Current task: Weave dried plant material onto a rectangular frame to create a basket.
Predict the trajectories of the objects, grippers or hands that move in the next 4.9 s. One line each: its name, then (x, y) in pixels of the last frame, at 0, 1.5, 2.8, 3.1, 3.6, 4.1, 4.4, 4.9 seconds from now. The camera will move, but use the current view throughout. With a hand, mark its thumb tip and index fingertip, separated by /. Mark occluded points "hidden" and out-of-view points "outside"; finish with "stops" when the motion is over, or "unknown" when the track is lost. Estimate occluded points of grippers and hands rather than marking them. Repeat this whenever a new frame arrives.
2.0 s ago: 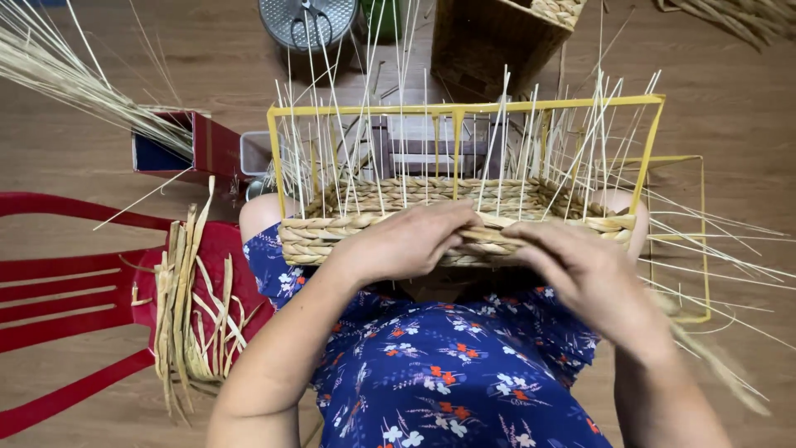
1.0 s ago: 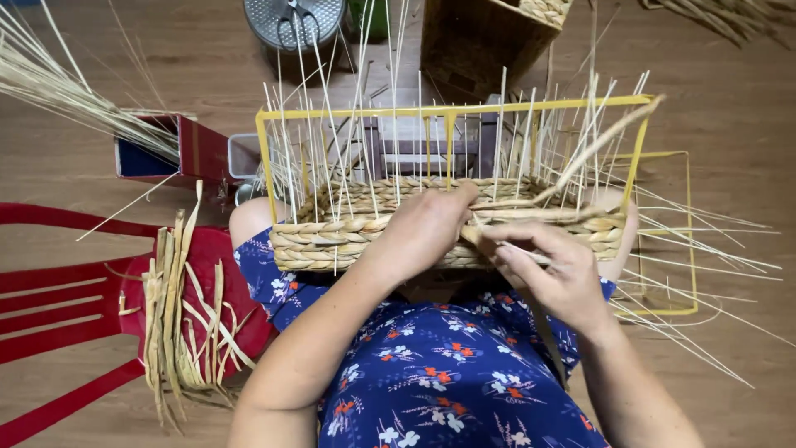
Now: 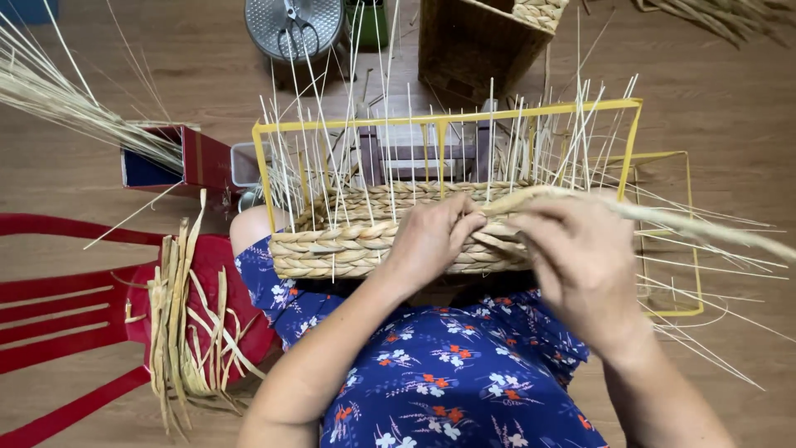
dried plant weaving strands: (597, 205) (531, 236) (532, 270) (528, 266) (527, 259) (541, 226) (518, 188) (611, 171)
left hand: (485, 223)/(477, 219) (454, 205)/(458, 195) (504, 224)/(496, 219) (505, 219)/(510, 225) (499, 218)/(493, 182) (518, 225)/(507, 219) (499, 223)/(498, 212) (505, 224)/(509, 218)
right hand: (525, 235)/(515, 217) (516, 283)/(539, 256) (520, 240)/(521, 213) (538, 247)/(551, 228) (526, 281)/(545, 267) (547, 235)/(549, 223) (535, 212)/(556, 163) (549, 211)/(541, 207)

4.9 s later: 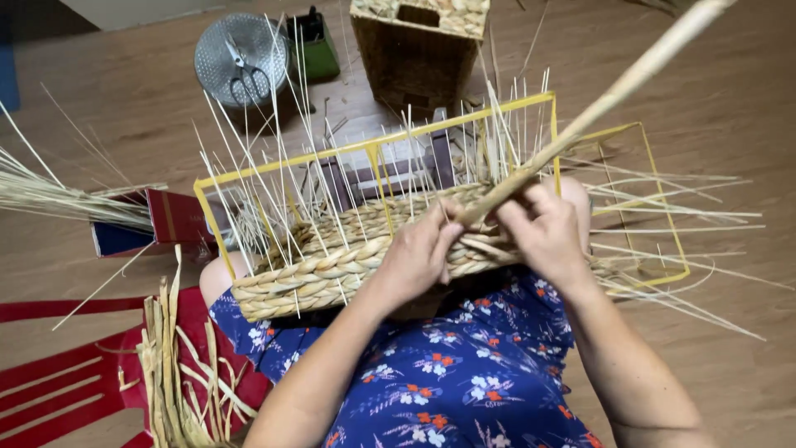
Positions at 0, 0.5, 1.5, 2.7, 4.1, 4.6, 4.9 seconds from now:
dried plant weaving strands: (547, 156) (524, 223) (525, 214) (530, 231) (539, 215) (564, 210) (549, 220)
left hand: (458, 226)/(461, 219) (472, 222)/(480, 209) (489, 219)/(480, 218) (468, 204)/(460, 190) (514, 218)/(521, 200) (506, 219)/(502, 174) (540, 230)/(537, 224)
right hand: (501, 204)/(494, 201) (521, 230)/(529, 205) (517, 240)/(521, 228) (553, 224)/(559, 207) (563, 216)/(584, 201) (545, 262)/(562, 236) (570, 231)/(575, 221)

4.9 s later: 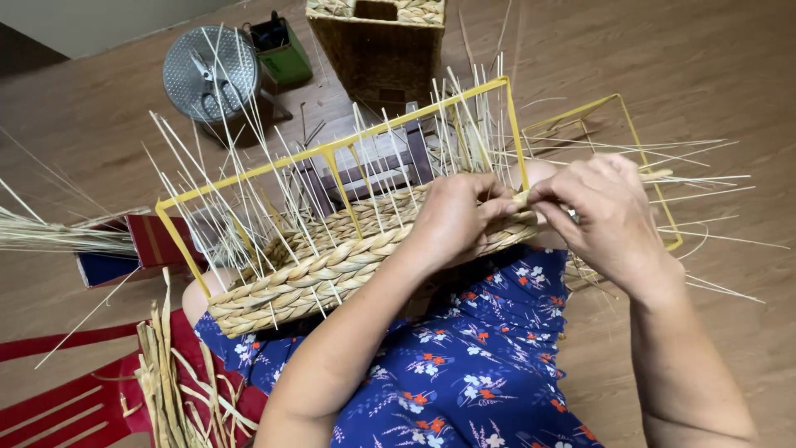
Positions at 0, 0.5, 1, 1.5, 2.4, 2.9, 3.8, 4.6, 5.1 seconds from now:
partly woven basket on yellow frame: (354, 220) (355, 220) (351, 222) (361, 217) (341, 264) (356, 251) (372, 258) (340, 245) (332, 229)
long dried plant strand: hidden hidden hidden hidden (217, 399) (219, 394) (299, 356) (458, 253) (558, 188)
dried plant weaving strands: (525, 199) (547, 171) (529, 190) (560, 192) (584, 200) (584, 200) (584, 200) (584, 200) (543, 214)
left hand: (511, 210)/(508, 205) (493, 198)/(487, 191) (494, 187)/(494, 180) (449, 237)/(456, 211) (189, 393)/(185, 391) (199, 385)/(198, 383) (253, 388)/(262, 365) (406, 291)/(414, 276) (515, 244)/(509, 235)
right hand: (536, 208)/(540, 197) (521, 185)/(510, 179) (519, 191)/(533, 171) (561, 177)/(558, 166) (403, 325)/(396, 313) (414, 307)/(405, 294) (328, 330)/(314, 320) (729, 226)/(722, 211) (573, 192)/(565, 178)

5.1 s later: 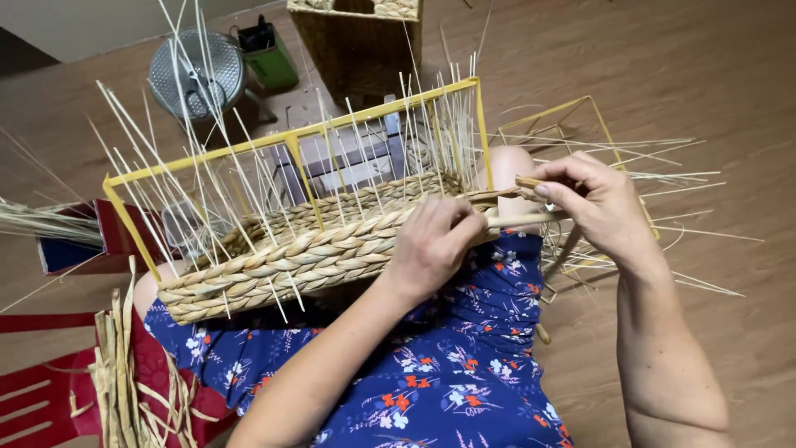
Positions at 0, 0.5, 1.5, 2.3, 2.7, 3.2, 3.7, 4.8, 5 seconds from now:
long dried plant strand: (529, 184) (495, 194) (485, 197) (508, 201) (532, 233) (536, 232) (539, 241) (621, 204) (598, 247)
left hand: (485, 232)/(479, 223) (471, 195)/(466, 188) (465, 190)/(458, 184) (481, 199)/(484, 163) (487, 207)/(476, 206) (482, 184)/(472, 190) (464, 173)/(467, 162) (477, 174)/(474, 167) (474, 175)/(474, 169)
right hand: (542, 187)/(535, 174) (506, 195)/(504, 187) (485, 205)/(493, 183) (518, 206)/(535, 190) (507, 174)/(508, 159) (493, 163)/(479, 141) (548, 164)/(529, 174) (531, 198)/(531, 186) (511, 240)/(525, 225)

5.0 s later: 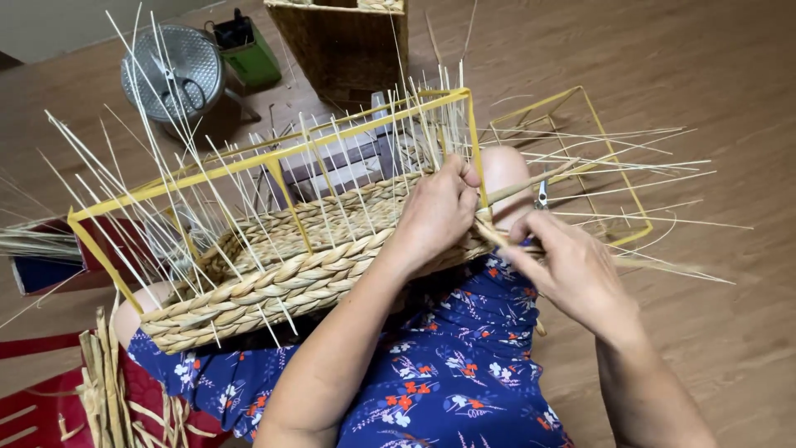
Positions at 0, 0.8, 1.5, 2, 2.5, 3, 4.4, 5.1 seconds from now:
partly woven basket on yellow frame: (298, 236) (301, 235) (300, 226) (393, 287) (356, 312) (325, 327) (299, 370) (316, 351)
long dried plant strand: (597, 259) (584, 232) (560, 186) outside outside outside (370, 386) (288, 417)
left hand: (466, 186)/(466, 179) (487, 193)/(470, 185) (440, 187)/(419, 188) (285, 421)/(280, 386) (251, 443)/(229, 421) outside (256, 412)/(254, 405) (230, 433)/(223, 417)
right hand: (507, 252)/(521, 236) (497, 190)/(489, 183) (538, 164)/(538, 143) (565, 217)/(559, 177) (505, 291)/(512, 252) (480, 295)/(487, 263) (294, 445)/outside (310, 398)/(303, 399)

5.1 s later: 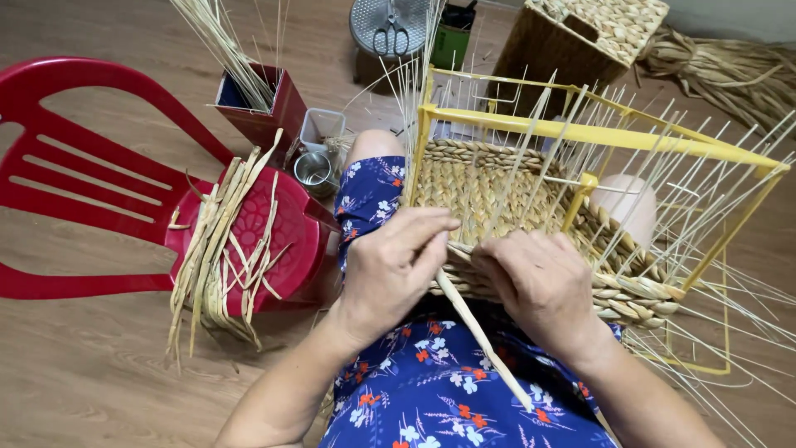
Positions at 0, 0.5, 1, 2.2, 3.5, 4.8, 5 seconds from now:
long dried plant strand: (479, 255) (494, 264) (459, 259) (504, 259) (535, 258) hidden hidden
left hand: (443, 232)/(451, 216) (447, 257)/(454, 232) (433, 236)/(438, 233) (488, 268)/(485, 245) (491, 247)/(487, 235) (497, 261)/(495, 252) (487, 245)/(489, 244)
right hand: (481, 261)/(484, 254) (509, 277)/(498, 262) (468, 281)/(458, 277) (527, 278)/(517, 254) (516, 307)/(515, 280) (552, 264)/(542, 221) (528, 256)/(526, 245)

